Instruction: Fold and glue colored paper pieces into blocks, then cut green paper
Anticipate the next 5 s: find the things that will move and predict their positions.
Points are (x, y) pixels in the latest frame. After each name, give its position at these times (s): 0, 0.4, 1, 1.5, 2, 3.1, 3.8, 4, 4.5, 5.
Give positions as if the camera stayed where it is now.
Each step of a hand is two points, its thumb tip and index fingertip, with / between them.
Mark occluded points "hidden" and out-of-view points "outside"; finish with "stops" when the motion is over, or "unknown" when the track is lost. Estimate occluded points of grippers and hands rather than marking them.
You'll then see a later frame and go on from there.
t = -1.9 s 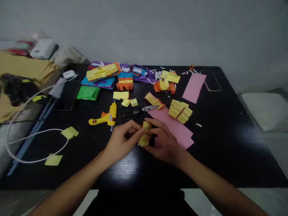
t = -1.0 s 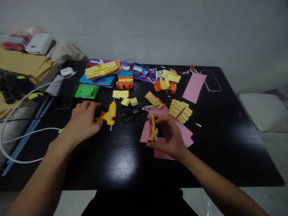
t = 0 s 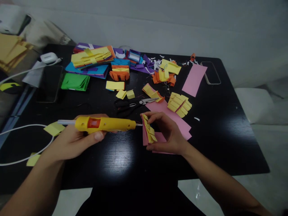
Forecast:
yellow hot glue gun: (104, 124) (106, 125) (107, 125) (107, 125) (107, 126) (100, 108) (98, 111) stops
yellow, pink and blue folded paper block: (148, 130) (148, 130) (147, 131) (146, 132) (146, 132) (148, 134) (150, 128) (143, 132) (137, 129) (137, 129)
left hand: (106, 132)/(112, 127) (110, 135)/(115, 128) (111, 136)/(115, 132) (110, 132)/(108, 136) (111, 133)/(110, 137) (95, 115)/(96, 107) (150, 135)/(148, 135) (143, 128)/(139, 127) (134, 138)/(138, 128) (133, 139)/(140, 128)
right hand: (146, 153)/(149, 124) (146, 153)/(148, 124) (145, 154)/(147, 126) (145, 155)/(147, 126) (145, 154)/(147, 127) (153, 151)/(152, 127) (143, 141)/(156, 132) (150, 133)/(159, 120) (143, 130)/(137, 125) (145, 133)/(135, 128)

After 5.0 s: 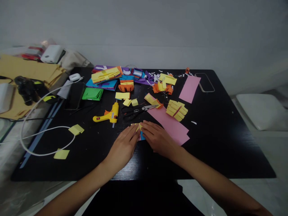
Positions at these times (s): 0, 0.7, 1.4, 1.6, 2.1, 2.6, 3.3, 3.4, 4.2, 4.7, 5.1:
left hand: (137, 139)/(143, 130) (133, 140)/(142, 130) (132, 140)/(141, 130) (133, 138)/(142, 129) (136, 133)/(141, 128) (135, 133)/(141, 129) (136, 134)/(141, 130) stops
right hand: (147, 134)/(138, 130) (149, 136)/(138, 130) (148, 136)/(137, 130) (146, 134)/(137, 129) (142, 131)/(137, 126) (142, 132)/(137, 125) (141, 133)/(136, 126) (141, 133)/(136, 126) (142, 132)/(136, 127) (143, 131)/(138, 129) (143, 126)/(139, 120)

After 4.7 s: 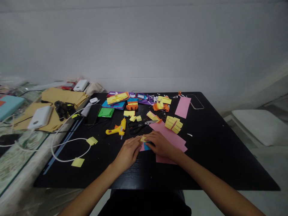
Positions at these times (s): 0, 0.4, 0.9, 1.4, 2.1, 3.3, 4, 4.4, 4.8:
yellow, pink and blue folded paper block: (144, 143) (145, 142) (144, 143) (145, 143) (146, 145) (142, 128) (141, 128) (141, 129) (135, 125)
left hand: (140, 147)/(144, 144) (140, 147)/(143, 144) (138, 126)/(140, 124) (140, 136)/(138, 137) (146, 149)/(143, 148) (143, 131)/(141, 132) (144, 134)/(141, 137) (146, 134)/(142, 137) (140, 130)/(136, 135)
right hand: (146, 143)/(143, 141) (147, 139)/(143, 133) (148, 139)/(145, 135) (145, 146)/(144, 135) (147, 147)/(147, 145) (145, 136)/(146, 137) (145, 137)/(146, 138) (147, 138)/(147, 139) (150, 137)/(150, 138)

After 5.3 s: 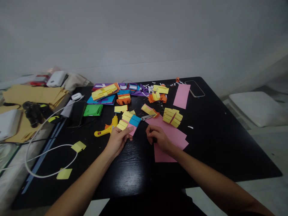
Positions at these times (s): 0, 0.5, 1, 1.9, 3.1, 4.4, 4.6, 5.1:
yellow, pink and blue folded paper block: (129, 124) (126, 123) (138, 154) (138, 132) (140, 129) (137, 127) (139, 126) (139, 130)
left hand: (136, 129)/(132, 130) (132, 126)/(129, 128) (133, 158)/(136, 151) (141, 133)/(138, 129) (139, 133)/(137, 122) (134, 128)/(129, 124) (135, 129)/(130, 121) (139, 132)/(132, 125)
right hand: (149, 135)/(149, 136) (150, 133)/(153, 138) (162, 111)/(162, 115) (142, 132)/(143, 121) (142, 132)/(144, 121) (142, 131)/(145, 121) (143, 131)/(144, 120) (143, 132)/(142, 122)

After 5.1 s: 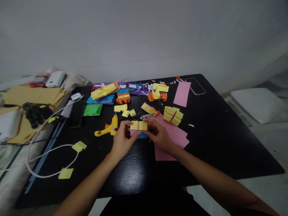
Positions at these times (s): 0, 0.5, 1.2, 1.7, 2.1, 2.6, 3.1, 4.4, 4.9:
left hand: (139, 131)/(132, 124) (132, 126)/(131, 124) (136, 128)/(133, 128) (137, 128)/(131, 128) (136, 128)/(132, 121) (138, 131)/(138, 123) (140, 131)/(135, 125) (139, 129)/(137, 123) (136, 129)/(132, 122)

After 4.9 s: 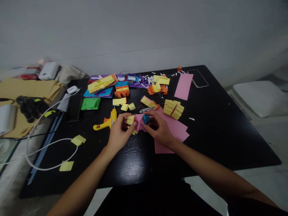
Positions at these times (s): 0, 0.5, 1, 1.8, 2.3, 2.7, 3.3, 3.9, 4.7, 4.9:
left hand: (136, 123)/(131, 115) (131, 120)/(132, 113) (130, 119)/(131, 113) (128, 117)/(130, 113) (130, 118)/(130, 113) (134, 120)/(129, 115) (128, 116)/(128, 113) (128, 116)/(128, 114) (138, 124)/(130, 121) (139, 125)/(132, 124)
right hand: (143, 125)/(143, 114) (148, 121)/(146, 112) (148, 121)/(147, 111) (148, 121)/(147, 110) (148, 121)/(147, 111) (144, 123)/(146, 111) (145, 122)/(147, 110) (149, 120)/(146, 109) (144, 122)/(146, 112) (143, 124)/(146, 115)

